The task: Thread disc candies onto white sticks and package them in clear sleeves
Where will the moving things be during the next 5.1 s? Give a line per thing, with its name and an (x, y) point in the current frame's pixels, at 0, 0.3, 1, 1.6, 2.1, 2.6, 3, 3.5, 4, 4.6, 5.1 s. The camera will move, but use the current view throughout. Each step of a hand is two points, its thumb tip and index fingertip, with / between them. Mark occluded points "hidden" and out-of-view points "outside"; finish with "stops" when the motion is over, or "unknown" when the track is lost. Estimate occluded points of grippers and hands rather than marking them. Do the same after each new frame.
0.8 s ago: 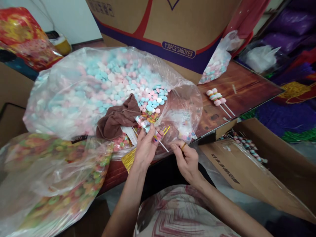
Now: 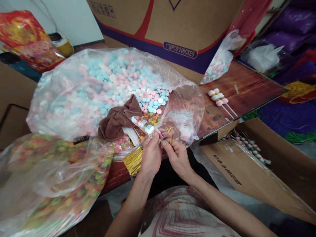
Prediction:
sleeved candy skewer: (146, 126) (144, 124) (144, 120) (157, 120) (169, 119) (172, 119) (171, 119) (172, 119) (177, 121) (170, 117) (172, 115)
gold twist tie: (172, 139) (166, 135) (166, 134) (161, 137) (162, 133) (161, 132) (160, 129) (168, 133) (171, 132) (171, 132) (173, 128)
left hand: (161, 130)/(165, 131) (160, 129)/(162, 128) (157, 127)/(158, 130) (165, 132)/(161, 138) (167, 132)/(165, 140) (168, 133)/(165, 135) (168, 130)/(164, 137) (169, 131)/(164, 136) unknown
right hand: (164, 142)/(164, 150) (161, 139)/(163, 146) (160, 142)/(163, 148) (168, 139)/(164, 138) (166, 133)/(171, 138) (165, 132)/(174, 137) (167, 131)/(172, 137) (171, 133)/(174, 136) (174, 133)/(178, 136) (179, 135)/(171, 133) (175, 131)/(171, 135)

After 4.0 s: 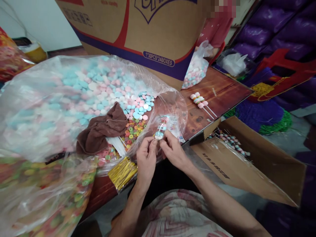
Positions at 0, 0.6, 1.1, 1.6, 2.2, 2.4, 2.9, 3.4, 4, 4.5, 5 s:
sleeved candy skewer: (161, 128) (154, 125) (156, 122) (166, 124) (193, 117) (259, 116) hidden hidden hidden hidden hidden
gold twist tie: (157, 139) (157, 139) (158, 136) (159, 132) (227, 126) (246, 125) hidden hidden hidden hidden hidden
right hand: (160, 140)/(164, 143) (164, 141)/(157, 140) (161, 138)/(157, 142) (171, 134)/(168, 138) (204, 137)/(198, 141) (238, 130)/(232, 131) (177, 132)/(175, 130) (179, 130)/(175, 132) (179, 136)/(170, 131) (175, 132)/(175, 136) (174, 130)/(176, 141)

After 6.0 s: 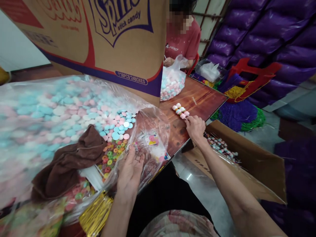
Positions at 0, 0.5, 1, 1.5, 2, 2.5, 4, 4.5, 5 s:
pastel candy skewer: (179, 112) (168, 137) (166, 147) (164, 152) (158, 155) (149, 159) hidden hidden hidden
clear printed sleeve: (146, 142) (141, 141) (142, 146) (145, 152) (146, 153) (146, 158) hidden hidden hidden
left hand: (134, 146)/(133, 145) (128, 146)/(130, 146) (129, 146)/(127, 147) (134, 148)/(131, 148) (139, 150)/(137, 149) (136, 147)/(142, 150) unknown
right hand: (187, 120)/(187, 121) (184, 143)/(182, 145) (190, 149)/(186, 151) (184, 153)/(180, 156) (177, 158)/(175, 162) (164, 166)/(162, 171) unknown

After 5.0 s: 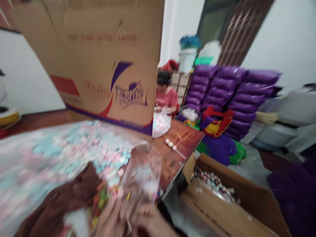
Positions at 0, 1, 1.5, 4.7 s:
right hand: (129, 213)/(128, 219) (130, 198)/(128, 204) (131, 187)/(129, 193) unknown

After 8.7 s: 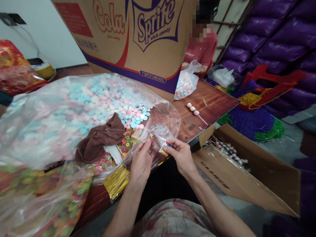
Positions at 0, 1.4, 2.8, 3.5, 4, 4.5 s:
pastel candy skewer: (193, 109) (193, 109) (168, 142) (161, 143) (155, 142) (156, 138)
clear printed sleeve: (156, 141) (160, 135) (151, 140) (153, 141) (154, 140) (155, 136)
left hand: (153, 139)/(151, 139) (151, 130)/(150, 133) (144, 134)/(144, 135) (145, 135)/(146, 136) (151, 135)/(155, 136) (157, 136)/(160, 139)
right hand: (162, 146)/(164, 143) (190, 119)/(190, 125) (188, 142)/(184, 144) (179, 147)/(174, 149) (168, 151)/(165, 155) (163, 148)/(164, 156)

